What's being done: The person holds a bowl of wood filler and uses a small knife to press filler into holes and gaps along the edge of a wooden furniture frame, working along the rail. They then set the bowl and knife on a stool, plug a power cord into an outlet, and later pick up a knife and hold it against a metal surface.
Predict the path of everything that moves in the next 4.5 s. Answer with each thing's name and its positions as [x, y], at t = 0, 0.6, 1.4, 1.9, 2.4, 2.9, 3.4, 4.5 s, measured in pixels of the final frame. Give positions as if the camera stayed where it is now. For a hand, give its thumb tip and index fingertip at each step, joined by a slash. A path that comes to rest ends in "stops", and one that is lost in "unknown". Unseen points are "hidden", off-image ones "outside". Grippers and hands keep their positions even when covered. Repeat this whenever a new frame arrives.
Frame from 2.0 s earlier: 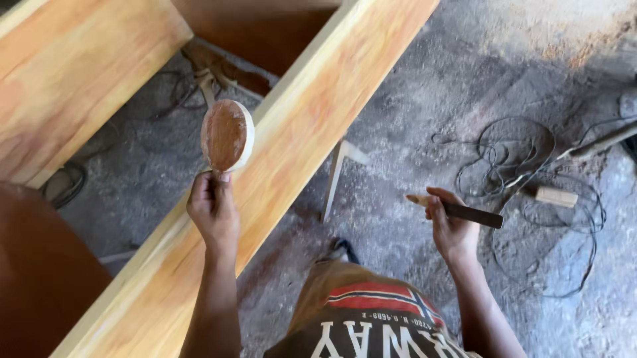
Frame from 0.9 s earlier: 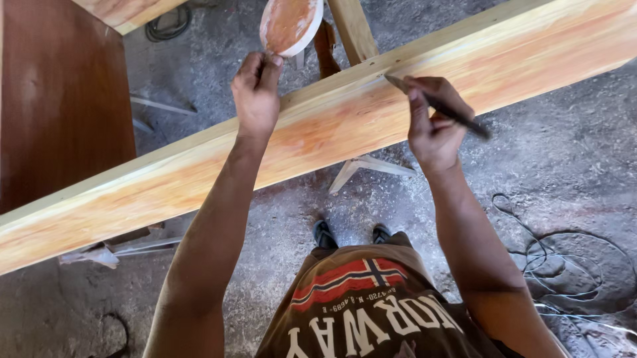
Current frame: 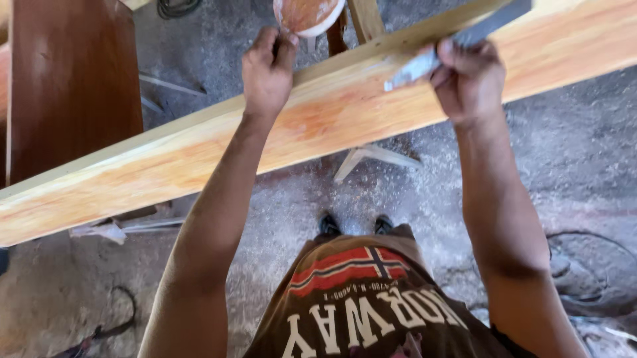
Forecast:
round white filler bowl with handle: [310, 6] [317, 6] [319, 5] [340, 10] [337, 3] [341, 13] [337, 18] [331, 10]
small dark-handled knife: [460, 44] [478, 52] [440, 97] [404, 89] [384, 106] [356, 134] [439, 116] [434, 124]
left hand: [292, 38]/[288, 46] [299, 35]/[291, 47] [300, 39]/[292, 45] [308, 38]/[304, 51] [309, 35]/[302, 45] [312, 41]/[307, 47] [309, 45]/[302, 55] [307, 44]/[298, 51]
right hand: [435, 45]/[427, 51] [433, 56]/[429, 48] [425, 71]/[420, 64] [406, 98]/[398, 86] [383, 99]/[380, 84] [354, 115]/[351, 104] [431, 89]/[432, 78] [410, 99]/[409, 91]

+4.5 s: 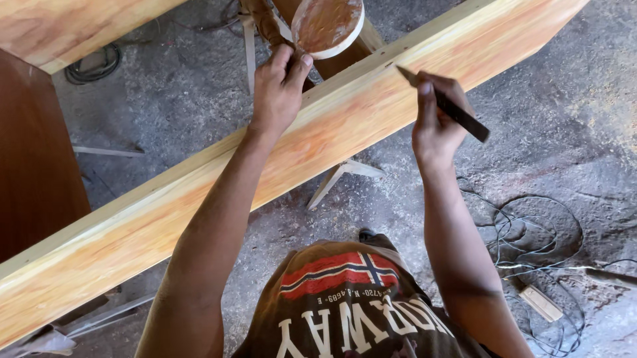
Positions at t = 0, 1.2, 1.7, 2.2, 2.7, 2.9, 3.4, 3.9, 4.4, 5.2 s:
round white filler bowl with handle: [328, 23] [321, 29] [320, 38] [317, 42] [318, 49] [318, 48] [301, 154] [292, 212] [286, 247] [267, 244]
small dark-handled knife: [443, 102] [399, 106] [442, 102] [461, 71] [385, 118] [422, 124] [332, 192] [292, 222] [269, 239] [286, 242]
left hand: [308, 56]/[297, 65] [301, 58]/[292, 68] [299, 66]/[292, 78] [295, 71]/[284, 84] [297, 76]/[285, 89] [294, 76]/[285, 87] unknown
right hand: [418, 86]/[413, 80] [397, 104]/[379, 107] [425, 99]/[422, 89] [444, 67]/[433, 67] [390, 119]/[389, 117] [409, 112]/[407, 109] [411, 148]/[414, 156] [374, 243]/[377, 248] [325, 235]/[328, 233] [285, 243]/[284, 240]

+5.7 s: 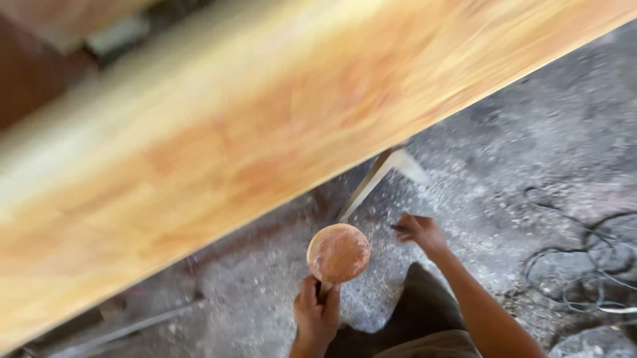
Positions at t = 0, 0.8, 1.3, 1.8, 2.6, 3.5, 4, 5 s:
round white filler bowl with handle: [338, 254] outside outside outside outside outside stops
small dark-handled knife: [402, 229] outside outside outside outside outside outside outside
left hand: [333, 279]/[323, 274] outside outside unknown
right hand: [401, 215]/[395, 218] outside outside [504, 15]/[504, 3] [524, 9]/outside outside outside outside

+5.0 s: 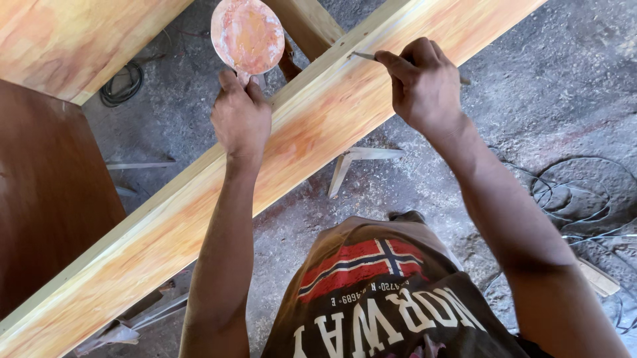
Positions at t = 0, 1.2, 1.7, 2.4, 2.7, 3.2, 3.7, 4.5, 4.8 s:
round white filler bowl with handle: [248, 36] [233, 46] [229, 52] [237, 47] [241, 45] [248, 46] [250, 52] [282, 224] [254, 289]
small dark-handled knife: [410, 68] [371, 63] [376, 101] [399, 77] [403, 73] [406, 75] [405, 75] [356, 138] [319, 176]
left hand: [253, 80]/[238, 83] [238, 88]/[228, 93] [236, 93]/[224, 99] [242, 88]/[231, 90] [247, 84]/[234, 85] [252, 83]/[237, 82] [249, 79]/[234, 80] [298, 249]/[295, 257] [276, 308]/[270, 314]
right hand: [392, 60]/[381, 54] [339, 68]/[347, 84] [367, 95]/[369, 96] [383, 72]/[380, 64] [386, 64]/[384, 58] [388, 64]/[387, 63] [390, 69]/[380, 55] [357, 136]/[335, 131] [316, 179]/[312, 175]

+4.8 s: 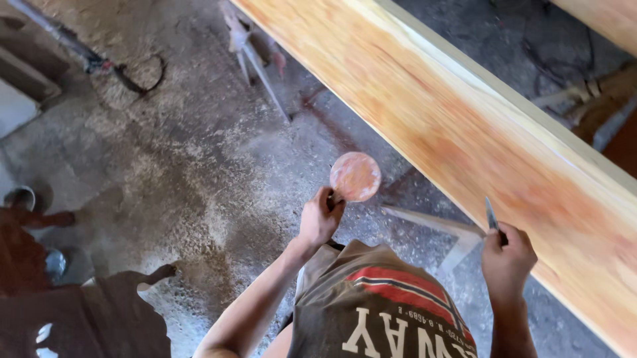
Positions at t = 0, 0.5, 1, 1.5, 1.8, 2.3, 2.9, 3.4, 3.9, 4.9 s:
round white filler bowl with handle: [355, 177] [232, 151] [203, 96] [195, 46] [204, 25] [208, 29] [206, 30] [211, 28] [204, 34] [203, 29]
small dark-handled knife: [498, 231] [351, 147] [307, 4] outside outside outside outside outside outside outside
left hand: [341, 202]/[332, 196] [227, 175]/[224, 176] [194, 117]/[192, 118] [185, 63]/[183, 66] [191, 41]/[187, 43] [192, 44]/[191, 45] [193, 45]/[189, 48] [195, 43]/[192, 44] [189, 50]/[186, 52] [190, 46]/[188, 47]
right hand: [494, 227]/[496, 223] [348, 150]/[351, 144] [308, 10]/outside outside outside outside outside outside outside outside

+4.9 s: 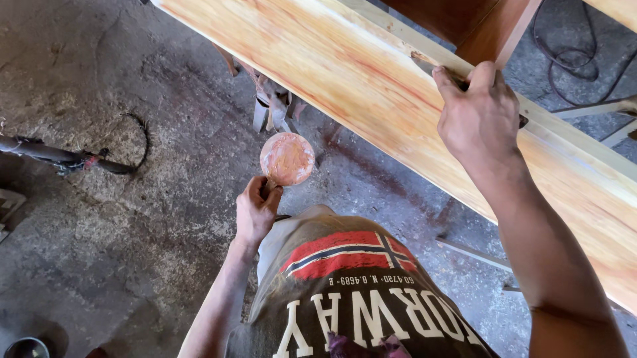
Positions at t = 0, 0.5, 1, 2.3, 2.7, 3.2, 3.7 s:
round white filler bowl with handle: [287, 159] [295, 155] [295, 157] [295, 162] [303, 156] [303, 156] [298, 71]
small dark-handled knife: [468, 88] [445, 105] [465, 102] [480, 96] [481, 105] [477, 111] [470, 117]
left hand: [277, 189]/[270, 186] [282, 185]/[276, 181] [284, 184]/[278, 181] [286, 189]/[279, 188] [292, 184]/[285, 182] [292, 184]/[284, 181] [277, 108]/[264, 112]
right hand: [449, 96]/[439, 75] [444, 106]/[440, 83] [450, 105]/[446, 81] [471, 106]/[460, 79] [462, 111]/[451, 86] [455, 107]/[450, 74] [447, 97]/[446, 83]

